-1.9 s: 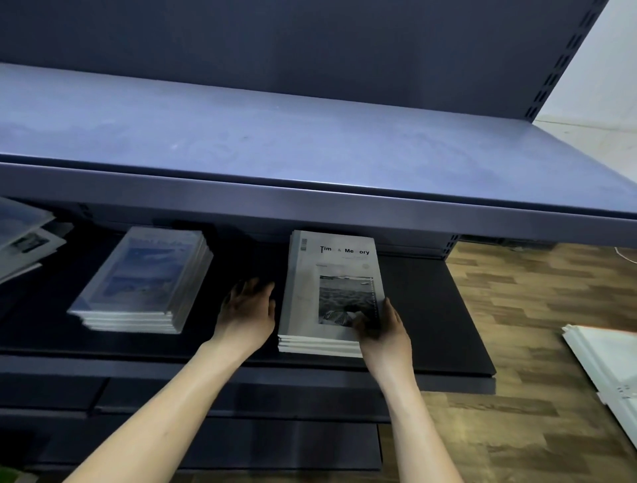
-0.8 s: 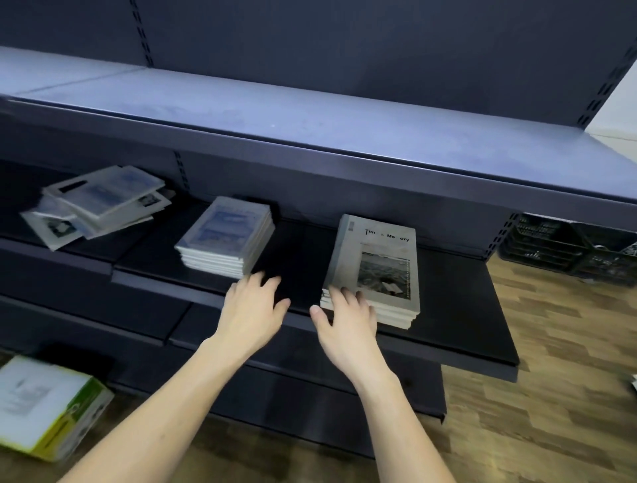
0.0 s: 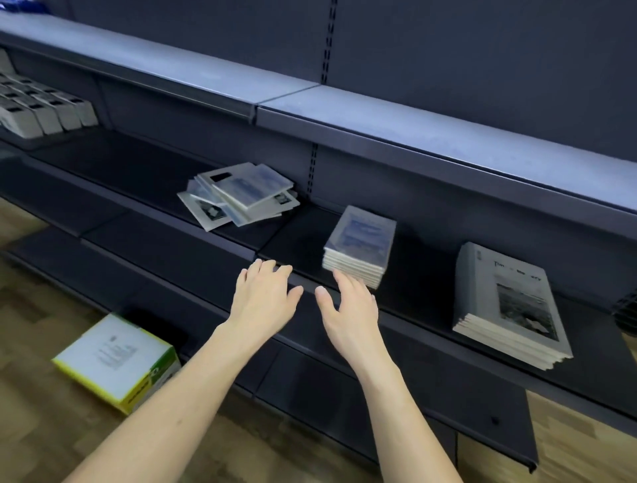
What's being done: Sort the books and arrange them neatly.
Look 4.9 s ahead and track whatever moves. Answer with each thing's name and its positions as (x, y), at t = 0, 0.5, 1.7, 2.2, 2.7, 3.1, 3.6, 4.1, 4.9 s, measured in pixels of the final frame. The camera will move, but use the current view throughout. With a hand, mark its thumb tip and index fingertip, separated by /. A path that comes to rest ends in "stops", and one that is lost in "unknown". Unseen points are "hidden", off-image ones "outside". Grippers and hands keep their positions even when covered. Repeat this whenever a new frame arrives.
small blue cloud-cover notebook: (254, 185) (254, 185) (254, 185) (256, 186) (249, 197) (251, 197) (252, 211) (253, 220) (324, 233)
left hand: (300, 282)/(289, 261) (219, 264)/(211, 242) (201, 201)/(203, 195) (198, 193)/(204, 180) (205, 197)/(210, 176) (204, 196)/(210, 178) (203, 202)/(211, 182) (208, 208)/(220, 197) (273, 228)/(284, 212)
right hand: (320, 286)/(335, 266) (243, 264)/(264, 246) (229, 202)/(251, 190) (233, 206)/(239, 204) (221, 206)/(227, 207) (219, 203)/(239, 212) (227, 209)/(241, 219) (240, 222)/(248, 218) (319, 241)/(336, 233)

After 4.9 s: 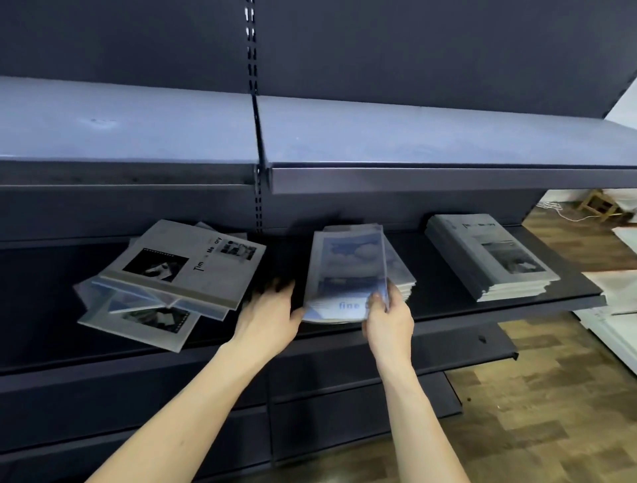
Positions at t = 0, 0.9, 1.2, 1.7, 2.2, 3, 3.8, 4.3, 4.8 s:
small blue cloud-cover notebook: (346, 275) (375, 255) (374, 255) (373, 254) stops
left hand: (302, 305)/(293, 275) (353, 285)/(333, 262) (358, 272)/(340, 251) (360, 271)/(349, 265) (360, 272)/(341, 257) (315, 307)/(291, 287) (201, 322)/(187, 300) (182, 316)/(169, 293) (188, 299)/(172, 274)
right hand: (374, 294)/(379, 274) (408, 254)/(403, 252) (404, 257)/(404, 261) (404, 254)/(405, 259) (392, 262)/(401, 254) (328, 290)/(334, 262) (215, 304)/(230, 274) (196, 312)/(222, 265) (198, 312)/(213, 282)

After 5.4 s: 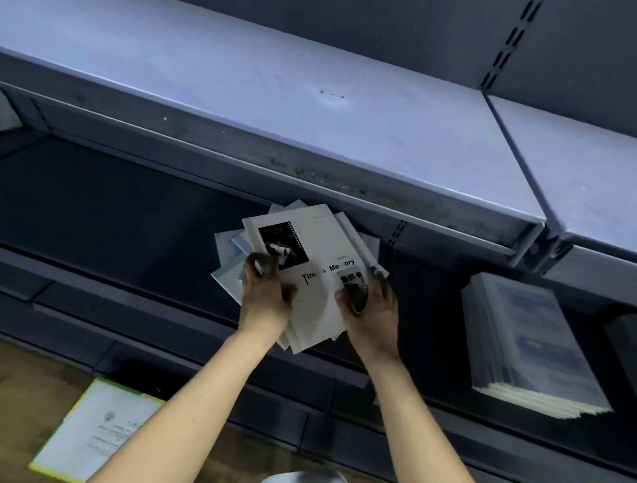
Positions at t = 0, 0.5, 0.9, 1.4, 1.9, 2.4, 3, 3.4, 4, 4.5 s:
white Time & Memory notebook with cream spine: (309, 275) (316, 291) (328, 296) (408, 337) (537, 420) outside outside outside outside outside
left hand: (290, 287)/(280, 251) (274, 278)/(265, 265) (273, 299)/(272, 282) (313, 319)/(320, 290) (434, 385)/(440, 338) outside/(586, 445) outside outside outside outside
right hand: (337, 293)/(364, 272) (343, 312)/(359, 310) (365, 320)/(367, 308) (440, 384)/(440, 375) outside outside outside outside outside outside

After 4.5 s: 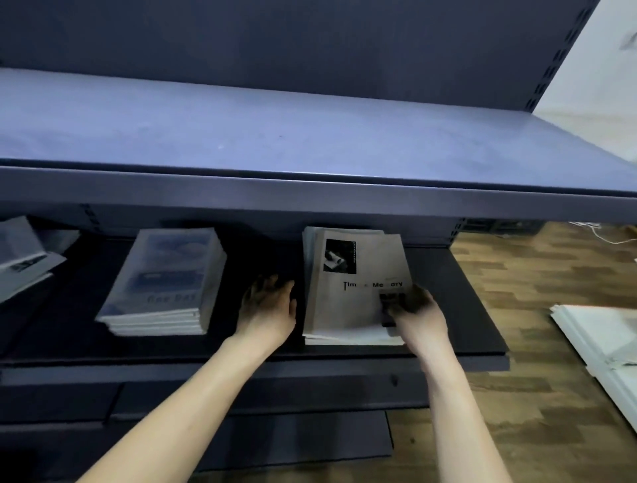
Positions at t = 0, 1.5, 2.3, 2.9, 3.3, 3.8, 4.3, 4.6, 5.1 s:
white Time & Memory notebook with cream spine: (360, 286) (366, 274) stops
small purple sunset-cover notebook: (14, 242) (14, 242) (14, 242) (14, 242) (14, 242) (30, 260) outside outside outside
left hand: (293, 296)/(291, 275) (207, 335)/(197, 310) outside outside outside outside outside outside outside
right hand: (394, 303)/(400, 288) (239, 325)/(248, 290) outside outside outside outside outside outside outside

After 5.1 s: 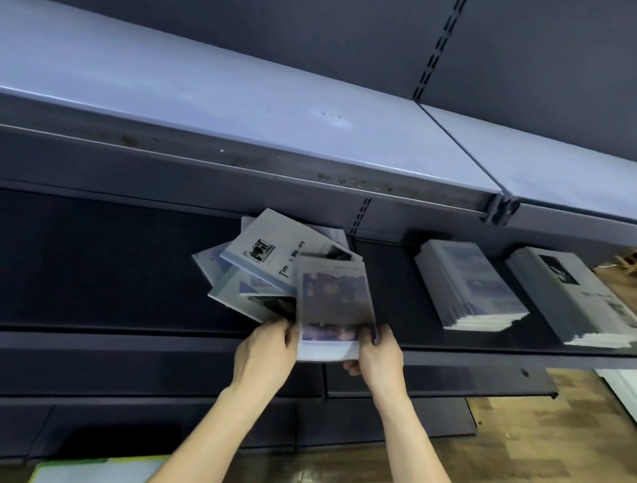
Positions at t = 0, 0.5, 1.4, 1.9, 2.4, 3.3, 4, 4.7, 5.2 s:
small purple sunset-cover notebook: (334, 307) (400, 296) (517, 297) (504, 288) (486, 281) (494, 279) stops
white Time & Memory notebook with blue spine: (289, 257) (289, 257) (289, 257) (289, 257) (289, 257) (289, 257) (289, 257) (294, 267) (308, 277)
left hand: (293, 323)/(291, 337) (349, 314)/(347, 308) (474, 320)/(463, 289) (478, 308)/(461, 280) (468, 298)/(454, 276) (428, 326)/(410, 299) (321, 318)/(308, 291) (312, 289)/(278, 275) (285, 287)/(290, 255)
right hand: (369, 330)/(363, 332) (439, 318)/(429, 317) (562, 314)/(546, 313) (538, 292)/(528, 294) (505, 294)/(511, 283) (476, 296)/(475, 270) (353, 303)/(357, 273) (319, 281)/(342, 241) (337, 291)/(353, 288)

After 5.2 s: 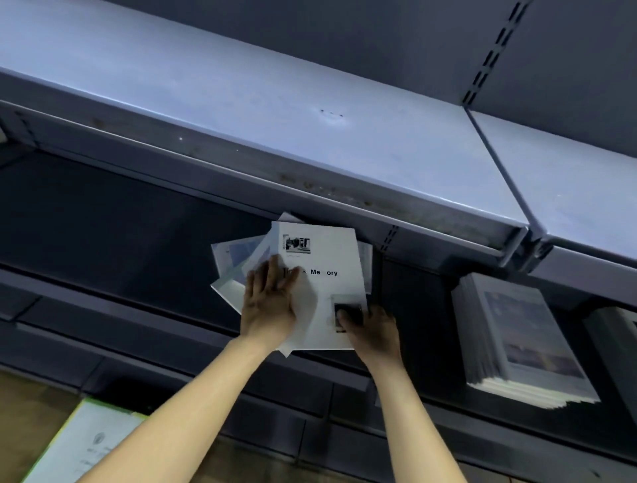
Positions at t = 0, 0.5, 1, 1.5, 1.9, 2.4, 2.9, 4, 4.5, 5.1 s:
white Time & Memory notebook with blue spine: (318, 288) (323, 304) (365, 308) (465, 340) (593, 412) outside outside outside outside outside
left hand: (284, 293)/(297, 261) (304, 306)/(289, 274) (317, 294)/(303, 258) (380, 307)/(373, 272) (478, 359)/(470, 316) (608, 450)/(591, 400) outside outside outside outside
right hand: (338, 310)/(361, 309) (355, 336)/(355, 324) (399, 345)/(398, 332) (521, 386)/(507, 382) outside outside outside outside outside outside

